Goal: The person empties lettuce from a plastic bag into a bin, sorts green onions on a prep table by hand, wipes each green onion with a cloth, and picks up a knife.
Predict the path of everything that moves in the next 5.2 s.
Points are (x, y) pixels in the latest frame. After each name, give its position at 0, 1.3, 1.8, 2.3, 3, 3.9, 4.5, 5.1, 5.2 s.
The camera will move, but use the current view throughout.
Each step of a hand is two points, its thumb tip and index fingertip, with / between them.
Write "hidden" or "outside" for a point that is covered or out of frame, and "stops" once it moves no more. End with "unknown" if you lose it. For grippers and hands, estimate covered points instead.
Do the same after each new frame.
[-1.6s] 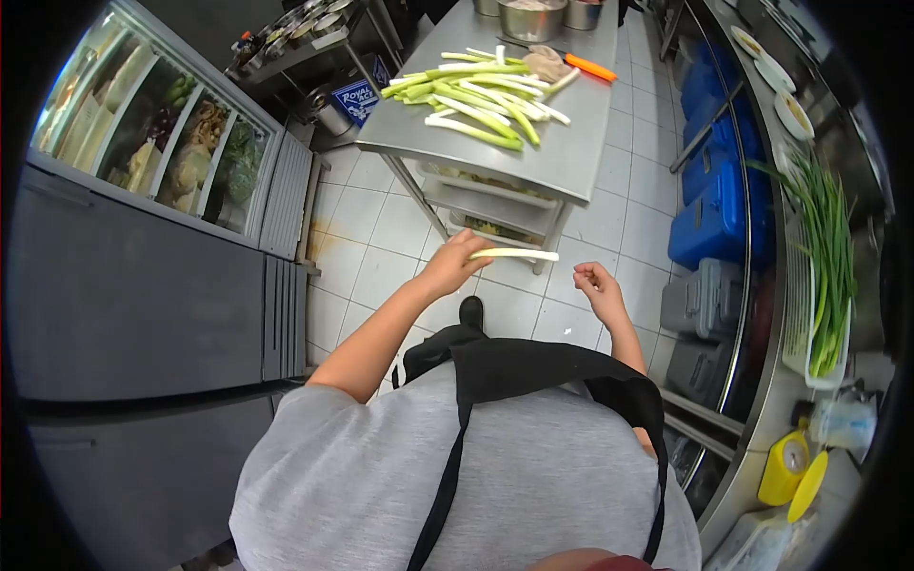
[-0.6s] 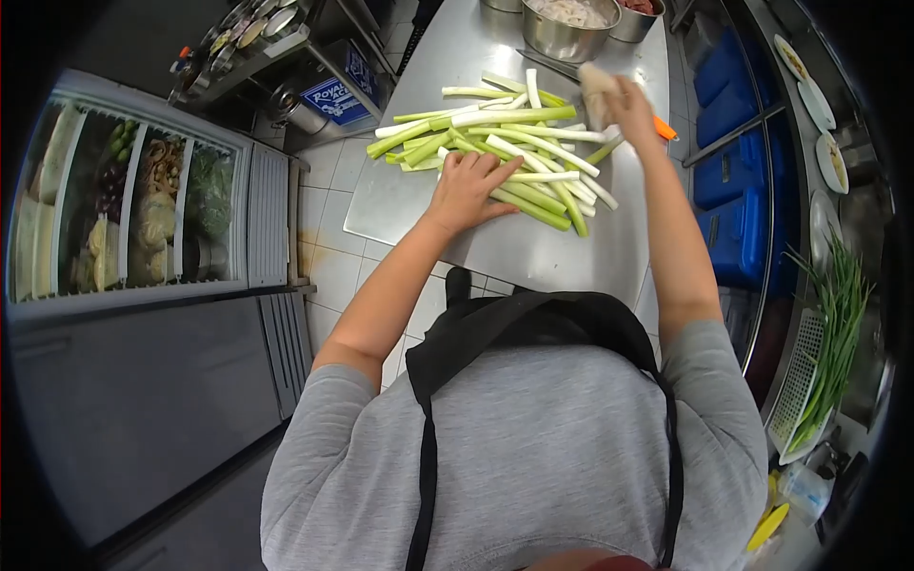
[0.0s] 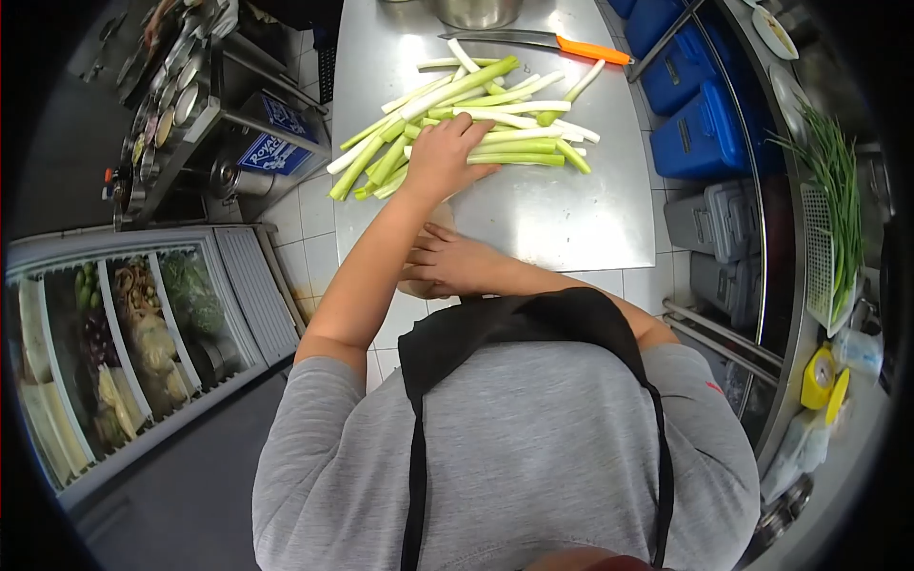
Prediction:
beige cloth: (426, 271) (672, 93) (482, 164) (620, 168) (604, 180) (544, 221) (630, 171) (622, 152) (619, 149)
thick green onion: hidden (469, 69) (547, 145) (499, 215) (506, 203) stops
curved green onion: hidden hidden hidden hidden hidden (500, 197) (524, 218) (487, 249) (487, 249)
left hand: (496, 170)/(490, 127) (433, 90)/(424, 79) (475, 156)/(483, 173) (455, 225)/(454, 247) (539, 143)/(552, 133) (486, 191)/(474, 152) (484, 193)/(475, 176) (438, 147)/(436, 126) (439, 150)/(436, 129)
right hand: (431, 287)/(412, 272) (720, 94)/(709, 70) (493, 189)/(463, 131) (635, 190)/(608, 154) (603, 181)/(611, 144) (560, 234)/(538, 198) (626, 195)/(626, 152) (615, 167)/(622, 124) (612, 161)/(620, 117)

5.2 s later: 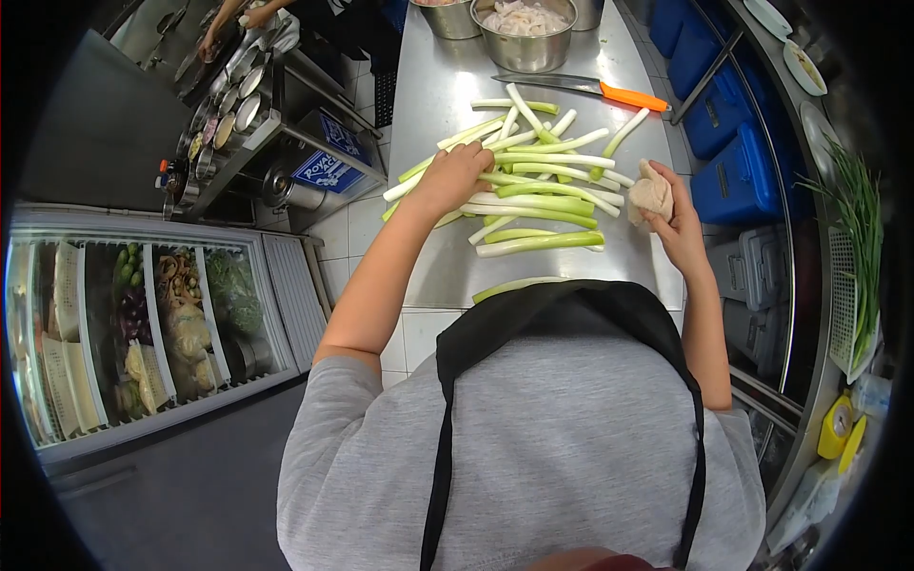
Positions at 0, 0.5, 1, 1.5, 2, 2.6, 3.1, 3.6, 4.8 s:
beige cloth: (650, 197) (611, 146) (572, 128) (682, 107) (586, 223) (652, 216) (614, 191) (556, 219) (612, 216)
long green onion: hidden (554, 171) (598, 119) (620, 160) (557, 227) (552, 260) stops
green onion: hidden hidden hidden hidden hidden (467, 133) (441, 92) (518, 206) (530, 228)
left hand: (488, 189)/(486, 169) (499, 138)/(499, 126) (575, 185)/(547, 163) (562, 213)/(544, 209) (526, 240)/(514, 252) (450, 154)/(445, 134) (410, 130)/(419, 126) (531, 230)/(528, 214) (408, 175)/(401, 166)
right hand: (643, 208)/(652, 167) (600, 180)/(613, 109) (604, 94)/(590, 85) (720, 92)/(696, 84) (582, 235)/(585, 194) (648, 224)/(656, 193) (635, 176)/(627, 157) (554, 231)/(541, 187) (614, 230)/(607, 193)

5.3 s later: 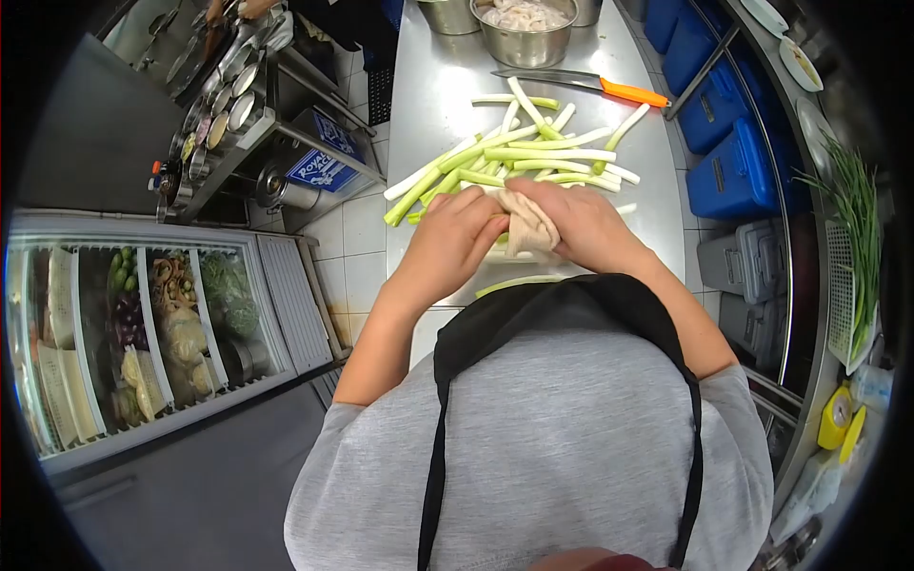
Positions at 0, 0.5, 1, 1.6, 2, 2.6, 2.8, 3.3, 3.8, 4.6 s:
beige cloth: (527, 223) (670, 206) (665, 198) (616, 118) (605, 122) (600, 186) stops
thin green onion: (503, 203) (537, 225) (556, 214) (556, 214) hidden hidden hidden hidden hidden hidden
green onion: hidden hidden hidden (539, 119) (582, 119) (562, 160) (568, 176) (581, 173) (584, 145) (489, 135)
left hand: (507, 226)/(498, 222) (502, 222)/(491, 221) (542, 132)/(554, 121) (528, 69)/(533, 39) (559, 147)/(539, 110) (541, 185)/(534, 169) (545, 201)/(543, 189) (552, 202)/(561, 203) (560, 181)/(576, 184) (482, 155)/(501, 152)
right hand: (534, 236)/(515, 189) (672, 227)/(676, 183) (666, 201)/(682, 170) (603, 150)/(628, 85) (589, 118)/(603, 88) (605, 171)/(605, 134) (616, 170)/(617, 158) (658, 176)/(665, 165) (599, 193)/(604, 188) (632, 205)/(639, 170)

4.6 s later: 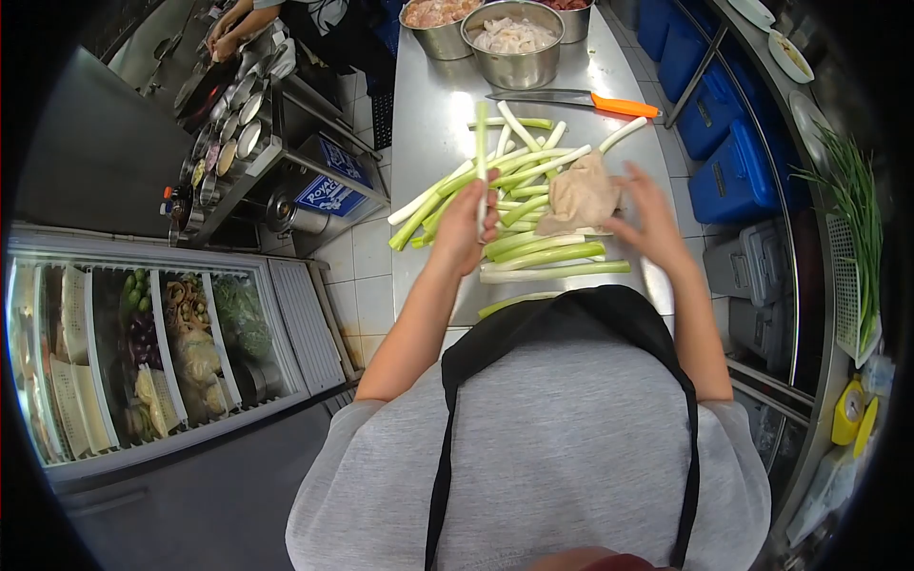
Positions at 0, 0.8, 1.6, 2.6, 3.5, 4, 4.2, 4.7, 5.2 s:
beige cloth: (581, 196) (688, 150) (616, 183) (619, 231) (634, 174) (604, 194) (639, 180) (630, 136) (678, 189)
green onion: (481, 160) (554, 201) hidden hidden hidden hidden hidden hidden hidden
green onion: hidden hidden (534, 127) (534, 184) (543, 205) hidden hidden hidden hidden
bent green onion: (618, 137) (618, 137) (618, 137) (618, 137) (618, 161) (612, 123) (567, 132) (598, 194) (570, 192)
left hand: (474, 180)/(493, 176) (535, 231)/(529, 243) (512, 162)/(506, 164) (464, 158)/(469, 159) (506, 232)/(502, 224) (578, 192)/(578, 173) (554, 195)/(568, 201) (566, 234)/(565, 251) (474, 172)/(469, 173)
right hand: (624, 219)/(629, 183) (709, 147)/(693, 130) (648, 166)/(616, 154) (625, 236)/(631, 212) (629, 168)/(623, 155) (609, 163)/(600, 142) (640, 164)/(636, 137) (659, 108)/(665, 88) (706, 166)/(684, 148)

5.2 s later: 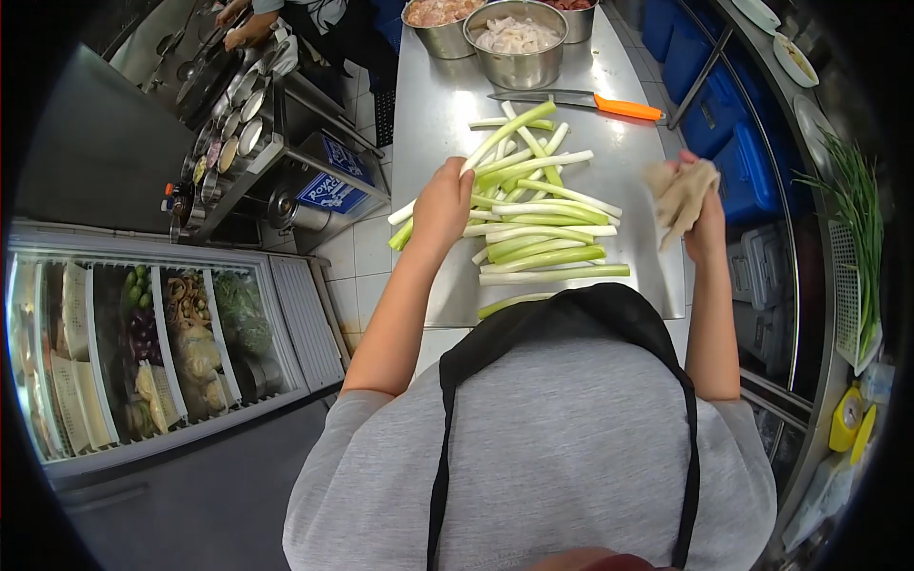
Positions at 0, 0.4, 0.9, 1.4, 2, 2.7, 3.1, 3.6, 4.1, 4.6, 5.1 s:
beige cloth: (680, 194) (643, 202) (598, 203) (598, 202) (704, 188) (634, 217) (632, 216) (569, 174) (529, 155) (562, 187) (610, 195)
green onion: (506, 131) (513, 158) hidden hidden hidden hidden hidden hidden hidden hidden hidden
green onion: hidden hidden (555, 177) (632, 172) (565, 183) (551, 185) (551, 185) hidden hidden hidden hidden
green onion: hidden hidden hidden hidden hidden (438, 216) (412, 201) (546, 204) (477, 120) (463, 133) hidden
left hand: (474, 174)/(470, 175) (499, 178)/(500, 161) (541, 198)/(536, 188) (577, 197)/(579, 219) (532, 202)/(520, 202) (444, 248)/(439, 235) (385, 199)/(380, 189) (524, 224)/(514, 212) (496, 102)/(534, 64) (337, 107)/(400, 61) (520, 166)/(515, 140)
right hand: (709, 171)/(687, 153) (643, 202)/(643, 172) (604, 201)/(597, 174) (614, 177)/(604, 151) (734, 170)/(724, 143) (647, 197)/(631, 182) (648, 193)/(631, 181) (586, 149)/(565, 127) (522, 172)/(505, 121) (566, 204)/(546, 161) (610, 206)/(607, 180)

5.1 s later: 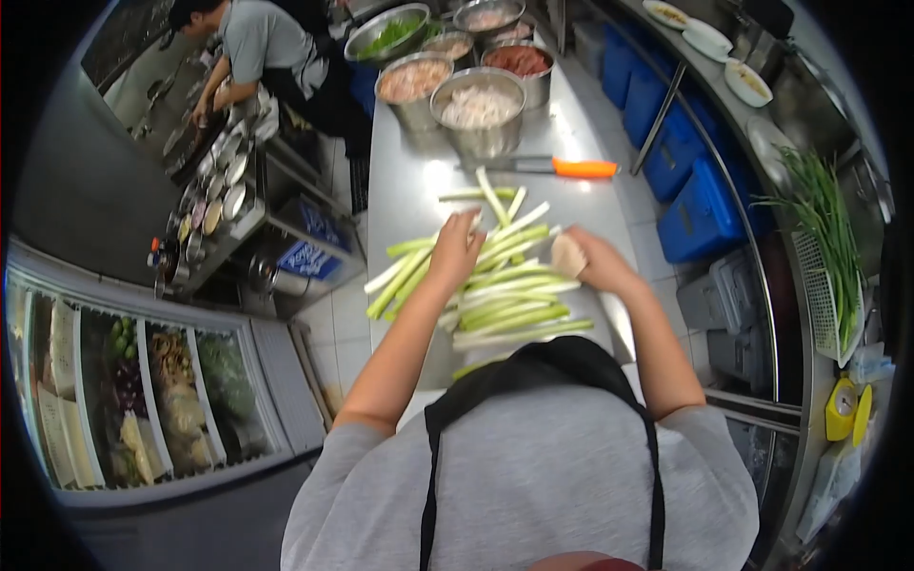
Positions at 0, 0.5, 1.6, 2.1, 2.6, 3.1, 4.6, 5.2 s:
beige cloth: (567, 256) (558, 260) (606, 266) (569, 250) (532, 257) (591, 252) (578, 254) (585, 263)
green onion: hidden hidden (514, 249) (515, 245) (507, 260) (481, 242) hidden hidden
left hand: (483, 236)/(478, 212) (509, 275)/(507, 257) (460, 246)/(450, 237) (497, 288)/(493, 279) (499, 272)/(493, 260) (475, 254)/(466, 246) (451, 260)/(445, 255) (458, 335)/(448, 303)
right hand: (568, 265)/(564, 242) (561, 268)/(550, 249) (609, 270)/(600, 241) (567, 261)/(559, 227) (536, 264)/(521, 230) (591, 261)/(573, 239) (591, 256)/(568, 228) (602, 298)/(589, 266)

